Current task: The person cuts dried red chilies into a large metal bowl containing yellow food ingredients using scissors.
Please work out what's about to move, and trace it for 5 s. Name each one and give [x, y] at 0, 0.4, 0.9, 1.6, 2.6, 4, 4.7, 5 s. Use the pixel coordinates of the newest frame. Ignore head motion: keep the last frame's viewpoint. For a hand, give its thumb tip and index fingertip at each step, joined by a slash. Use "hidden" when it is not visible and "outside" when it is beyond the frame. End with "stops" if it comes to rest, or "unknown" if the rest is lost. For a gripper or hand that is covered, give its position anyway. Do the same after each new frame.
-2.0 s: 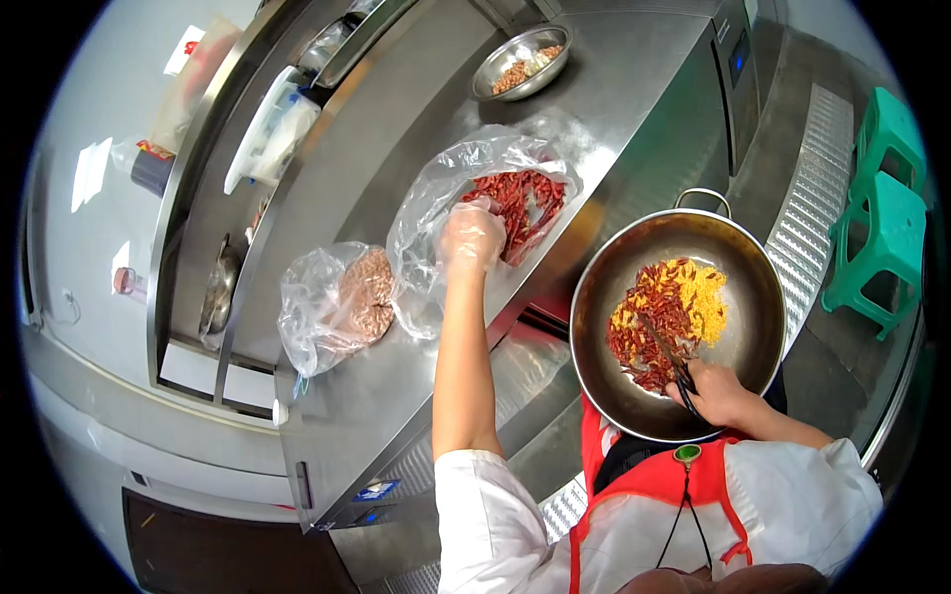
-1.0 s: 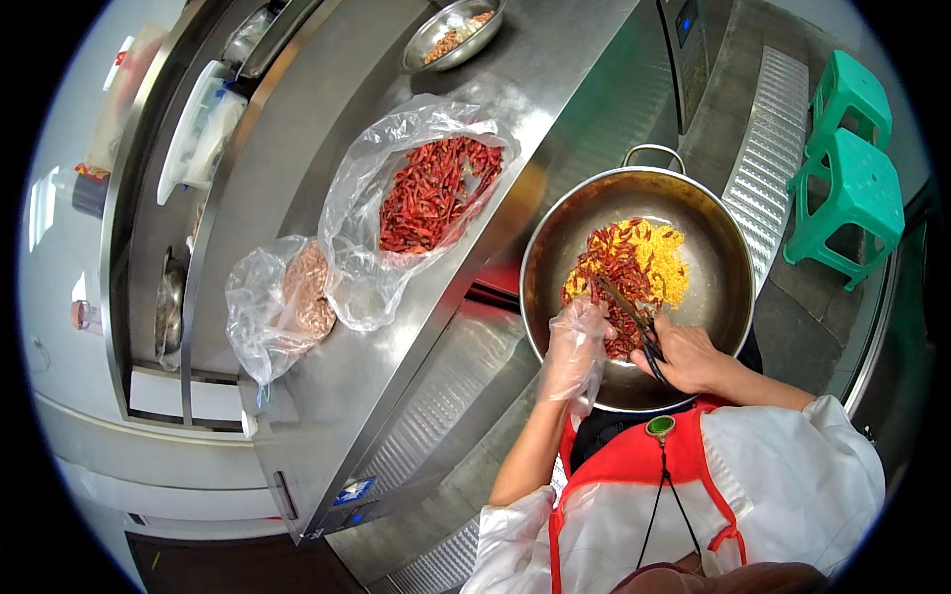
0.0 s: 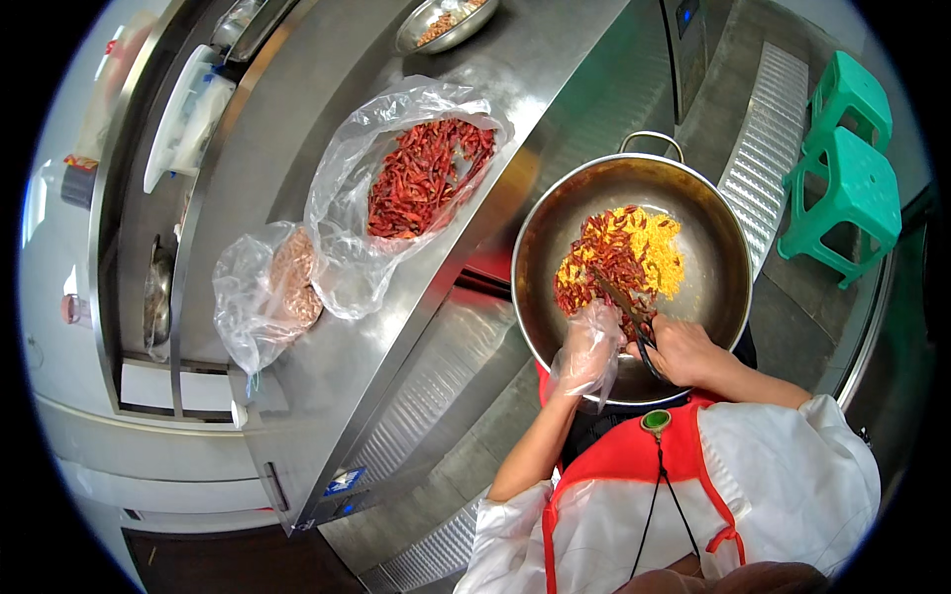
handful of dried red chilies: [600, 306] [590, 302] [600, 306] [580, 301] [590, 304] [586, 302] hidden hidden
left hand: [615, 309]/[619, 324] [597, 302]/[605, 316] [612, 307]/[613, 324] [590, 301]/[597, 318] [599, 305]/[607, 320] [598, 308]/[600, 320] [558, 298]/[549, 282] [416, 178]/[413, 179]

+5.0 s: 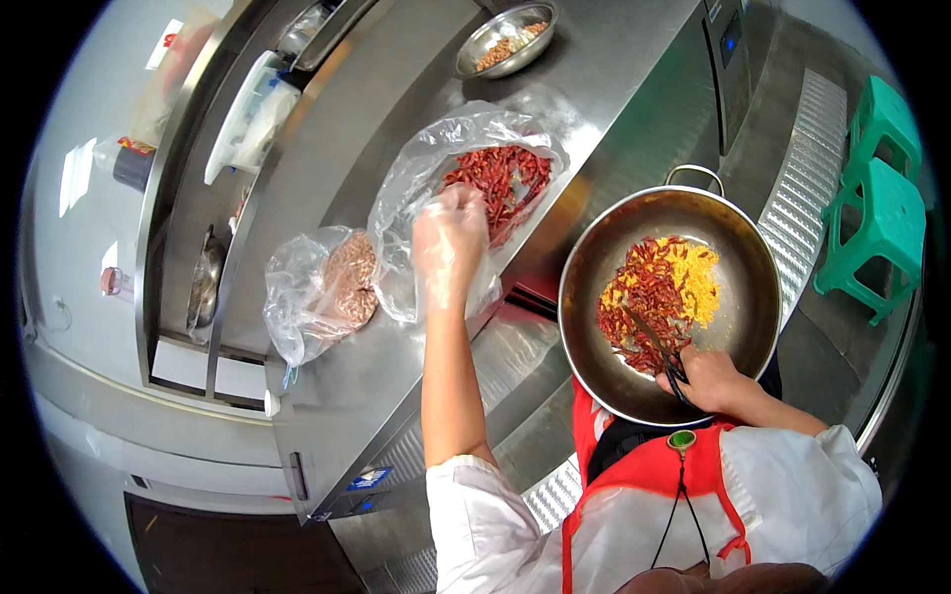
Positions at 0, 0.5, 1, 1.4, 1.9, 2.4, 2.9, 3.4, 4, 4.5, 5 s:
handful of dried red chilies: hidden [443, 181] [582, 293] [620, 322] [637, 340] [637, 345] [626, 331] [637, 337] stops
left hand: [476, 198]/[472, 199] [447, 180]/[442, 185] [592, 300]/[594, 301] [626, 333]/[631, 345] [639, 348]/[644, 361] [644, 351]/[642, 360] [633, 338]/[632, 348] [641, 348]/[644, 351] stops

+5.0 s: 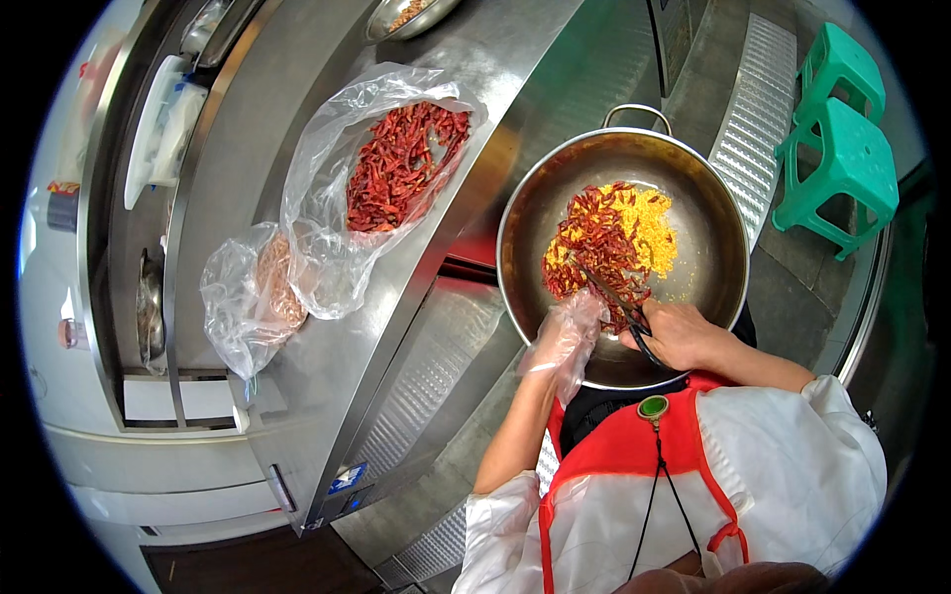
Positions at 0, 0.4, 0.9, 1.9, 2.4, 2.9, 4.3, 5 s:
left hand: [599, 298]/[596, 306] [591, 291]/[594, 300] [592, 297]/[591, 305] [592, 300]/[595, 312] [578, 291]/[584, 304] [592, 301]/[594, 304] [586, 293]/[582, 305] [587, 296]/[585, 302]

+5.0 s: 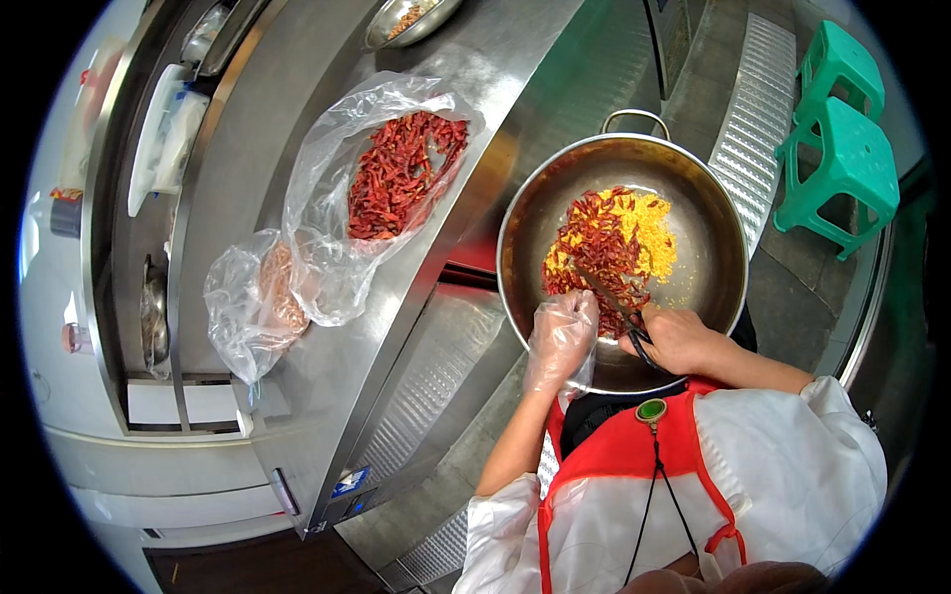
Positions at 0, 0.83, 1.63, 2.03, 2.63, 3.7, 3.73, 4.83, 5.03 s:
handful of dried red chilies: hidden hidden [364, 196] [372, 195] [485, 243] [583, 283] [583, 283] [568, 284] [571, 283]
left hand: [585, 301]/[584, 307] [357, 210]/[364, 199] [377, 200]/[373, 193] [383, 194]/[377, 195] [490, 234]/[497, 234] [593, 287]/[594, 300] [594, 287]/[595, 300] [580, 282]/[587, 296] [586, 288]/[589, 304]

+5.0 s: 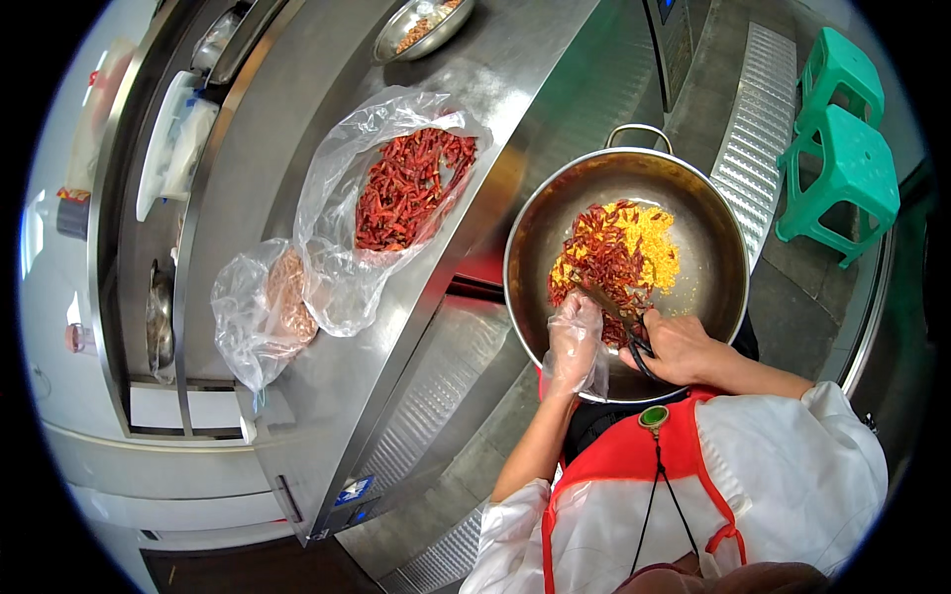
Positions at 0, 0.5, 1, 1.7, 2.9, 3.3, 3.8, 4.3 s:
handful of dried red chilies: hidden hidden hidden [382, 208] [562, 288] [575, 289] [584, 296] [590, 306]
left hand: [592, 300]/[594, 316] [598, 300]/[603, 310] [592, 307]/[589, 312] [390, 208]/[385, 211] [567, 288]/[576, 299] [586, 294]/[593, 301] [597, 298]/[603, 311] [598, 308]/[605, 321]
right hand: [621, 356]/[658, 332] [621, 353]/[654, 332] [632, 337]/[661, 327] [626, 346]/[658, 332] stops

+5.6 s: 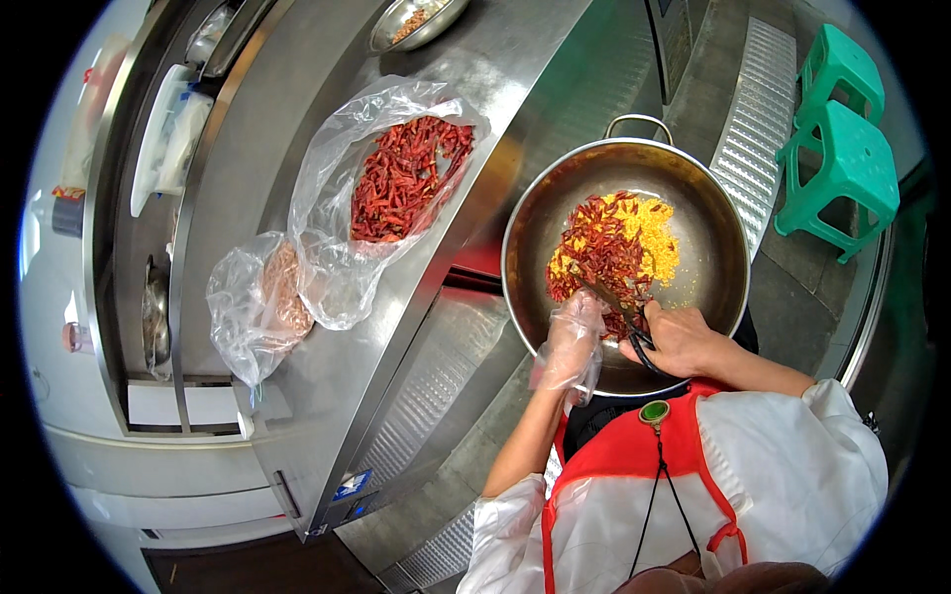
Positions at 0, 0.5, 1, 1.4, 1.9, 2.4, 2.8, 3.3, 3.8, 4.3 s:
black-handled scissors: [627, 318] [626, 313] [634, 303] [629, 319] [628, 320] [635, 297] [632, 294] [625, 308] stops
handful of dried red chilies: hidden hidden hidden hidden hidden hidden hidden hidden [364, 183] [385, 182]
left hand: [597, 301]/[602, 314] [602, 296]/[606, 310] [590, 294]/[597, 309] [585, 291]/[594, 305] [593, 300]/[597, 307] [580, 293]/[582, 295] [457, 246]/[461, 247] [390, 177]/[375, 174] [372, 166]/[367, 177] [395, 169]/[393, 166]
right hand: [620, 349]/[660, 326] [626, 344]/[657, 327] [630, 335]/[660, 322] [622, 347]/[661, 327] [623, 346]/[658, 328] [628, 327]/[660, 318] [644, 287]/[651, 338] [629, 321]/[646, 348] stops

